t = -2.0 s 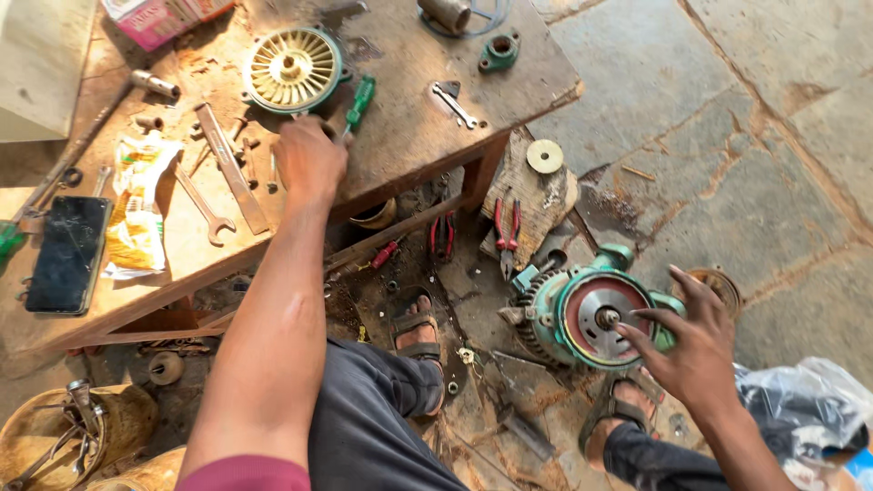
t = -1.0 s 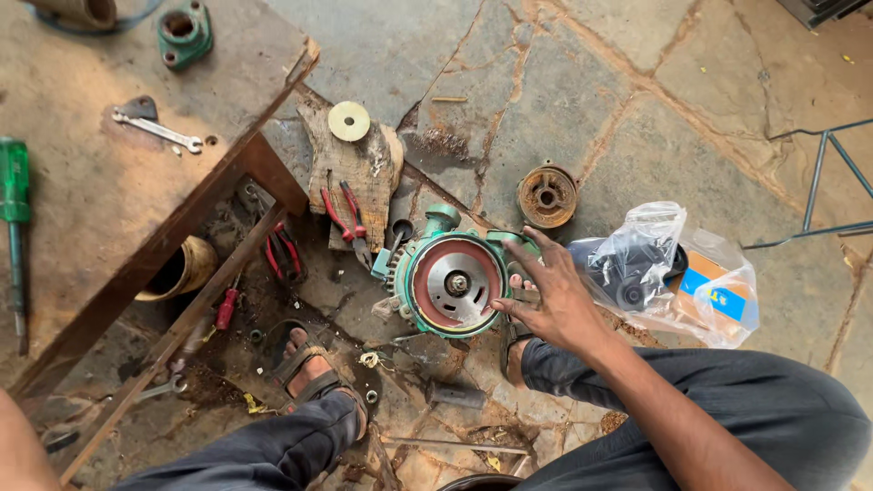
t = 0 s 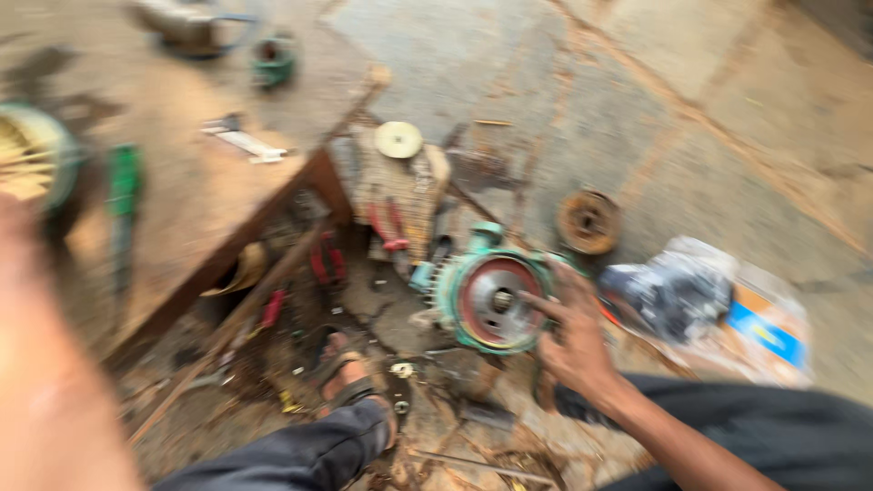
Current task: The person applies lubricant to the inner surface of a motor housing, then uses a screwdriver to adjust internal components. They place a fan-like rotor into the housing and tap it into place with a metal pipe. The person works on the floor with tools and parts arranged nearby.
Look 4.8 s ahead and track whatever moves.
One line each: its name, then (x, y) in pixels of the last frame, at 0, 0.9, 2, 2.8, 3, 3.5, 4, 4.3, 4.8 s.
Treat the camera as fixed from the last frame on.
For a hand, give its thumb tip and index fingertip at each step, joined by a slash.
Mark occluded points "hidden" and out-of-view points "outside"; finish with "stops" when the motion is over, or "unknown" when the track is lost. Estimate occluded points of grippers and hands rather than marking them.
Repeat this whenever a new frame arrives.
brass vaned impeller rotor: (16, 161) (38, 156) (438, 345) (530, 320) (527, 319) (524, 312) (524, 312) (526, 311) (534, 303)
left hand: (165, 138)/(139, 147) (93, 194)/(41, 167) (353, 328)/(410, 283) (504, 337)/(483, 306) (505, 338)/(476, 300) (501, 335)/(469, 300) (501, 338)/(468, 302) (504, 338)/(468, 299) (542, 345)/(503, 283)
right hand: (551, 337)/(523, 299) (536, 302)/(513, 276) (573, 328)/(576, 270) (551, 315)/(566, 277) (543, 315)/(559, 278) (539, 313)/(559, 277) (541, 315)/(557, 281) (542, 317)/(557, 283) (547, 318)/(561, 287)

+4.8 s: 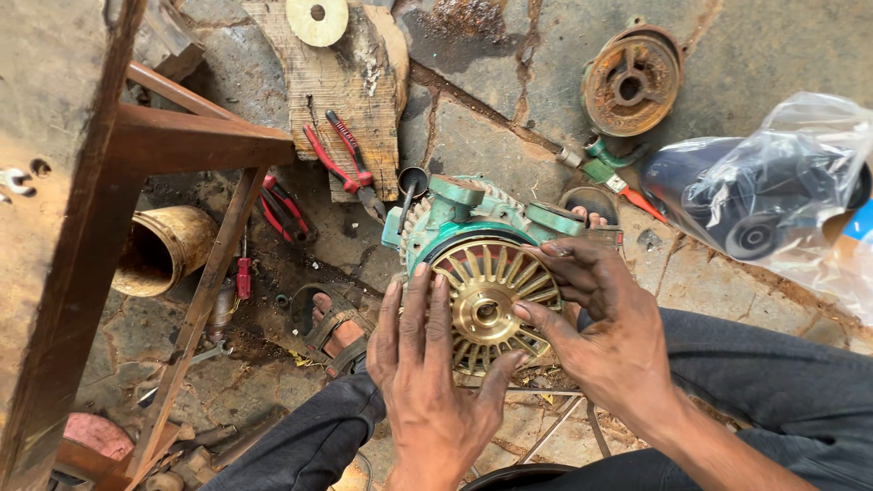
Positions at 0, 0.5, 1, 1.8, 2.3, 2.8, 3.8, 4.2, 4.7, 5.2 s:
brass vaned impeller rotor: (487, 310) (487, 314) (493, 315) (489, 304) (487, 302) (493, 316) (308, 320) (354, 316) (354, 324) (350, 326)
left hand: (514, 358)/(432, 281) (519, 359)/(432, 283) (523, 359)/(441, 286) (520, 347)/(436, 280) (540, 354)/(433, 267) (508, 326)/(430, 259) (402, 355)/(246, 283) (434, 350)/(288, 278) (437, 357)/(282, 281) (436, 357)/(277, 281)
right hand: (522, 313)/(548, 250) (525, 311)/(550, 246) (530, 314)/(554, 245) (534, 303)/(549, 229) (525, 303)/(545, 224) (547, 305)/(559, 218) (512, 341)/(491, 294) (529, 336)/(492, 292) (540, 316)/(488, 293) (537, 346)/(487, 297)

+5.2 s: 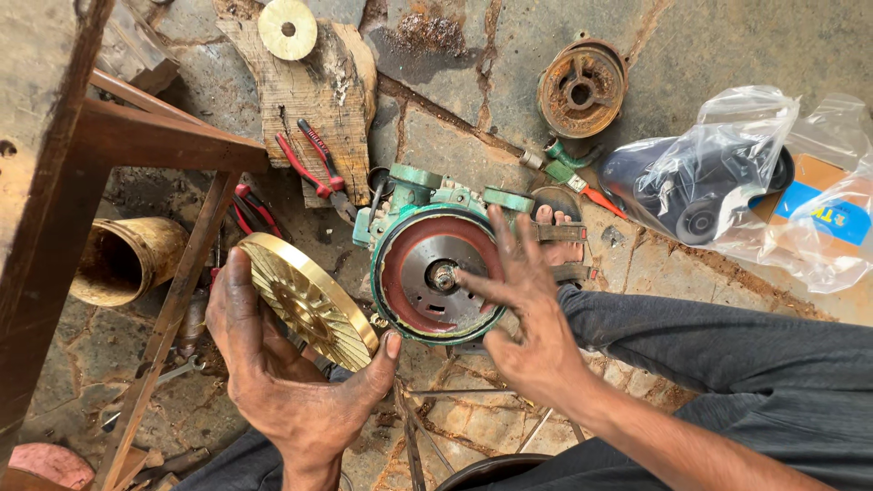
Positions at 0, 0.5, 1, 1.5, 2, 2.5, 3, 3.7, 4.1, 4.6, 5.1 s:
brass vaned impeller rotor: (308, 301) (300, 299) (300, 299) (297, 304) (392, 305) (439, 285) (446, 278) (450, 282) (455, 282) (456, 282) (446, 281)
left hand: (396, 334)/(234, 257) (391, 330)/(225, 261) (386, 328)/(218, 267) (381, 334)/(200, 280) (457, 343)/(329, 266) (489, 327)/(416, 238) (488, 322)/(422, 233) (494, 327)/(427, 231) (500, 327)/(428, 230) (505, 323)/(422, 228) (484, 343)/(407, 236)
right hand: (502, 330)/(452, 283) (522, 309)/(480, 278) (500, 300)/(448, 270) (493, 297)/(438, 268) (542, 280)/(520, 211) (495, 285)/(519, 205) (506, 286)/(527, 210) (512, 287)/(532, 217) (514, 288)/(531, 221) (513, 282)/(529, 219) (499, 275)/(513, 210)

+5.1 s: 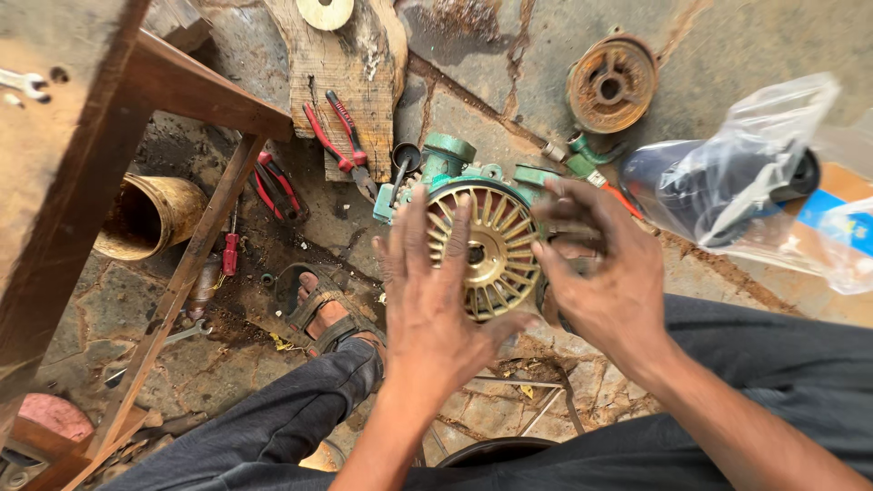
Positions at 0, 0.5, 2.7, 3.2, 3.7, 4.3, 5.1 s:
brass vaned impeller rotor: (477, 252) (442, 281) stops
short hollow metal pipe: hidden hidden hidden (244, 427) (408, 301) (431, 331) (429, 339)
dark solid steel cylinder: (490, 333) (490, 333) (458, 316) (442, 326) (512, 414) (543, 367) (510, 373)
left hand: (517, 311)/(454, 195) outside (179, 83)/(145, 35) (335, 453)/(294, 401) (440, 331)/(424, 274) (459, 365)/(442, 306) (456, 375)/(439, 307)
right hand: (536, 244)/(557, 179) (364, 208)/(353, 96) (463, 327)/(477, 306) (467, 363)/(447, 323) (509, 471)/(491, 409) outside/(551, 425) outside/(482, 393)

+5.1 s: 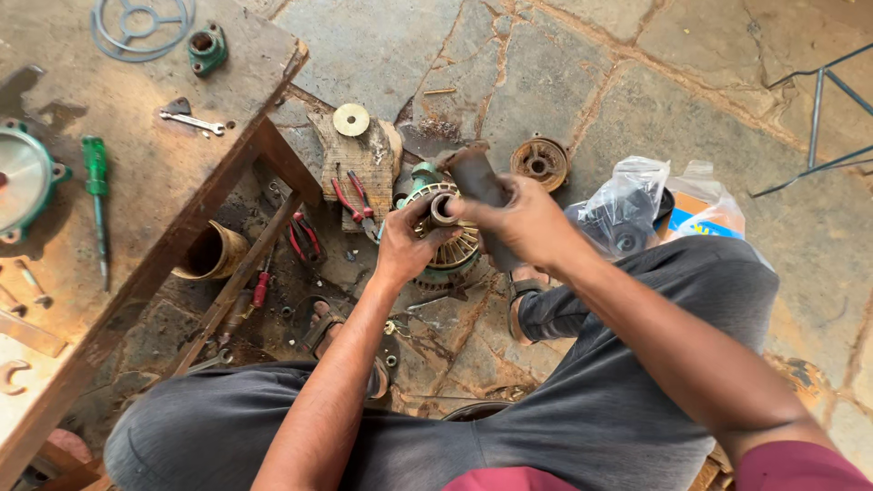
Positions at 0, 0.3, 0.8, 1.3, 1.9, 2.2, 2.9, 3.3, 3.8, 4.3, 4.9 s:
short hollow metal pipe: (443, 211) (446, 218) (442, 215) (447, 217) (445, 221) (431, 232) (442, 218) (434, 228) (423, 234) (525, 234) (524, 227)
dark solid steel cylinder: (486, 205) (469, 193) (459, 180) (454, 180) (449, 181) (447, 210) (447, 169) (443, 201) (442, 212) (396, 224) (307, 143)
left hand: (459, 231)/(448, 194) (459, 232)/(446, 201) (457, 233)/(446, 203) (459, 234)/(449, 208) (456, 235)/(449, 207) (454, 236)/(448, 217) (456, 235)/(450, 208) (454, 236)/(448, 217) (452, 237)/(444, 222) (417, 241)/(384, 237) (366, 188)/(354, 185)
right hand: (458, 206)/(472, 196) (481, 233)/(491, 168) (485, 226)/(495, 151) (481, 231)/(493, 147) (479, 234)/(493, 144) (485, 240)/(475, 153) (486, 225)/(508, 133) (496, 238)/(477, 149) (489, 238)/(474, 152) (519, 161)/(525, 133) (510, 222)/(531, 210)

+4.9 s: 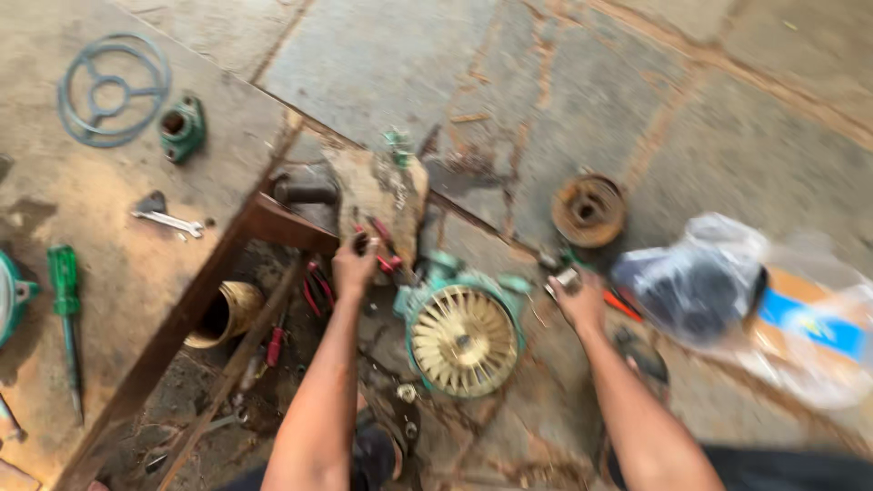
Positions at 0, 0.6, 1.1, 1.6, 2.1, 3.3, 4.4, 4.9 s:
short hollow metal pipe: (563, 281) (573, 290) (575, 284) (588, 268) (481, 359) (463, 364) (492, 383) (482, 373)
dark solid steel cylinder: (306, 192) (304, 167) (374, 181) outside (297, 475) (355, 410) (460, 416) (484, 418)
left hand: (375, 239)/(363, 232) (313, 182)/(292, 182) (384, 183)/(361, 193) outside/(380, 466) (301, 461)/(328, 441) (367, 434)/(368, 409) (467, 435)/(428, 386) (486, 435)/(454, 399)
right hand: (545, 276)/(573, 258) (549, 286)/(604, 293) (566, 273)/(580, 273) (590, 295)/(599, 226) (448, 370)/(497, 317) (465, 380)/(490, 330) (466, 390)/(503, 328) (469, 393)/(512, 329)

